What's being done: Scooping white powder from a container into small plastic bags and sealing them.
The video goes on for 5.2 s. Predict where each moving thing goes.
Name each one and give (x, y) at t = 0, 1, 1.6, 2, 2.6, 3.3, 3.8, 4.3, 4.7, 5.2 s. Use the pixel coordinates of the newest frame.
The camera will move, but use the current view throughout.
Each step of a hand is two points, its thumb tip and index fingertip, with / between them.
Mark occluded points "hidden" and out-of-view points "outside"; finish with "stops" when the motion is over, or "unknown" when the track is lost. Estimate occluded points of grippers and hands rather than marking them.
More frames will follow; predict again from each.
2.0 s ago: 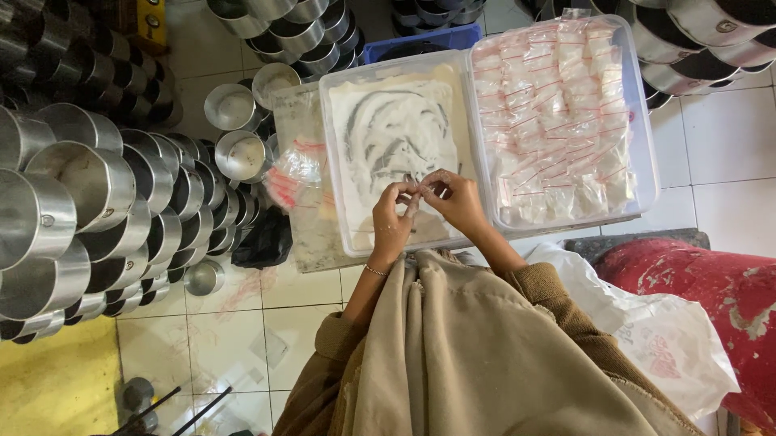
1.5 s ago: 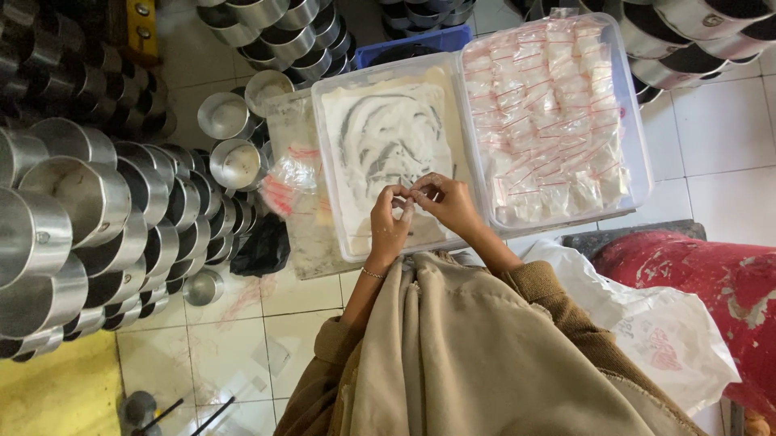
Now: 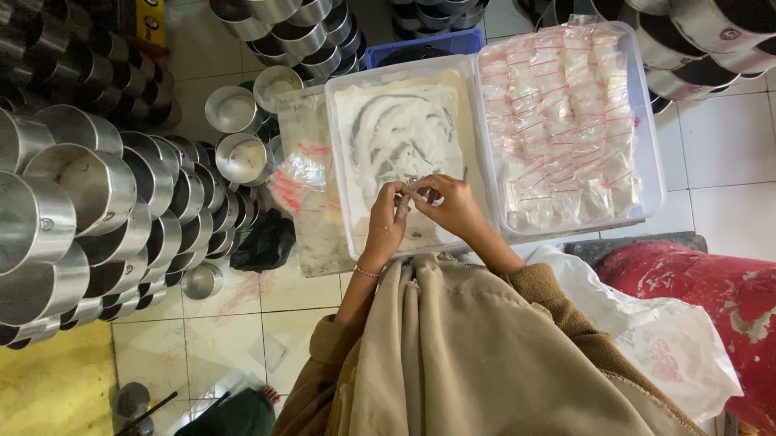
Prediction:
left hand: (408, 195)/(405, 190) (421, 201)/(412, 192) (421, 205)/(416, 191) (421, 206)/(416, 193) (421, 206)/(415, 194) (426, 209)/(416, 197) (425, 213)/(418, 196) (424, 210)/(417, 199) (419, 208)/(413, 195) (418, 199)/(411, 191)
right hand: (414, 198)/(414, 185) (424, 194)/(427, 191) (423, 196)/(427, 193) (423, 198)/(426, 195) (422, 198)/(426, 193) (425, 199)/(428, 195) (427, 199)/(430, 194) (425, 201)/(427, 198) (418, 202)/(423, 194) (421, 191)/(424, 188)

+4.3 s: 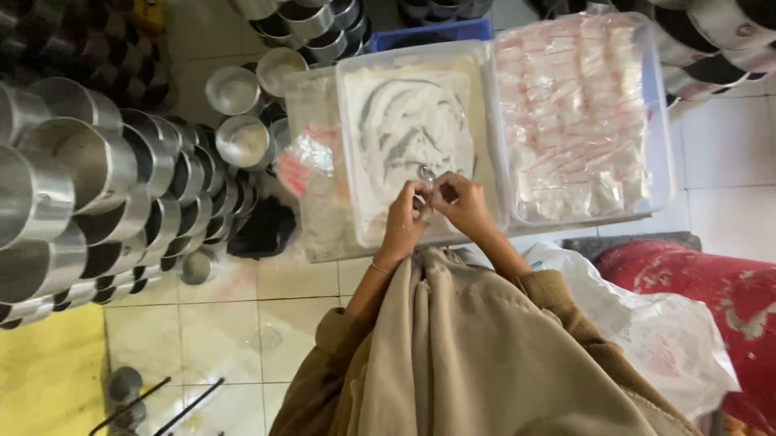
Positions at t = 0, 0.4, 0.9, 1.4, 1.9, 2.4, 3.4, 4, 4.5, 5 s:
left hand: (433, 206)/(428, 194) (429, 203)/(424, 190) (428, 194)/(422, 186) (430, 190)/(421, 179) (431, 189)/(423, 178) (434, 182)/(425, 174) (426, 184)/(422, 181) (423, 181)/(422, 180) (426, 184)/(425, 182) (428, 188)/(430, 185)
right hand: (435, 196)/(437, 193) (427, 197)/(433, 189) (431, 186)/(434, 184) (431, 182)/(432, 175) (432, 179)/(434, 177) (437, 172)/(437, 170) (431, 183)/(434, 177) (431, 184)/(433, 175) (433, 184)/(437, 176) (430, 189)/(433, 184)

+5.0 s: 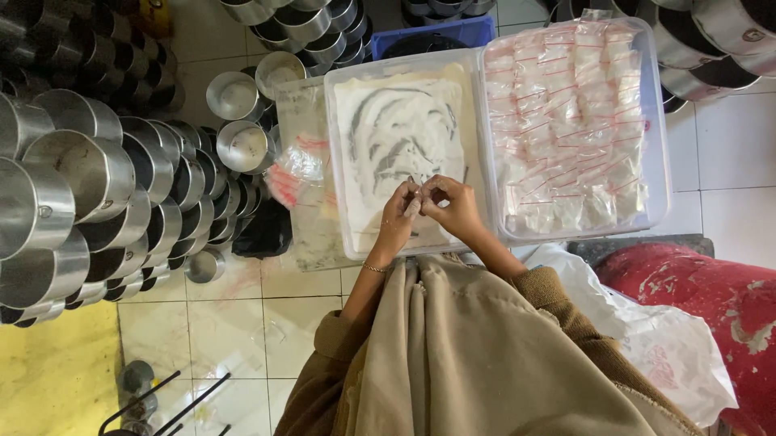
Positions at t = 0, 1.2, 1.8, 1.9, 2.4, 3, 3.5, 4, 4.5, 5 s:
small clear zip bag: (417, 199) (418, 201) (420, 206) (420, 206) (417, 205) (402, 206) (356, 205) (356, 204) (355, 203) (359, 193)
metal spoon: (415, 180) (415, 180) (415, 180) (415, 180) (415, 180) (435, 195) (433, 180) (438, 171) (403, 206) (424, 188)
left hand: (420, 198)/(422, 195) (420, 201)/(419, 195) (422, 205)/(419, 205) (423, 206)/(419, 204) (423, 210)/(412, 195) (404, 207)/(401, 205) (360, 205)/(351, 207) (357, 201)/(353, 194) (353, 195)/(349, 195) (360, 188)/(354, 190)
right hand: (422, 200)/(425, 194) (425, 198)/(430, 195) (424, 204)/(429, 200) (426, 202)/(430, 198) (427, 207)/(430, 204) (459, 214)/(458, 204) (460, 192)/(462, 188) (462, 169)/(457, 163) (422, 188)/(415, 197) (456, 168)/(444, 177)

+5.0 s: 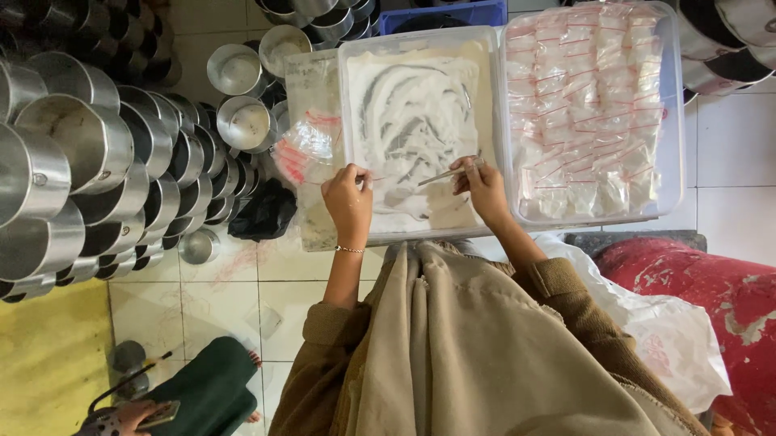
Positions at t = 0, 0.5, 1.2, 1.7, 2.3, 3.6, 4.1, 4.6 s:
small clear zip bag: (369, 180) (385, 174) (393, 178) (392, 177) (389, 176) (386, 181) (394, 181) (387, 179)
metal spoon: (436, 178) (452, 171) (440, 171) (445, 168) (437, 168) (398, 181) (406, 178) (416, 189)
left hand: (370, 176)/(364, 177) (381, 168)/(378, 171) (389, 176)/(393, 175) (390, 175)/(386, 176) (390, 176)/(390, 176) (393, 180)/(387, 171) (400, 176)/(403, 170) (388, 175)/(389, 174)
right hand: (469, 159)/(455, 168) (494, 153)/(476, 163) (473, 154)/(462, 161) (491, 153)/(474, 159) (470, 154)/(459, 161) (411, 189)/(408, 181) (421, 189)/(417, 181) (428, 202)/(424, 192)

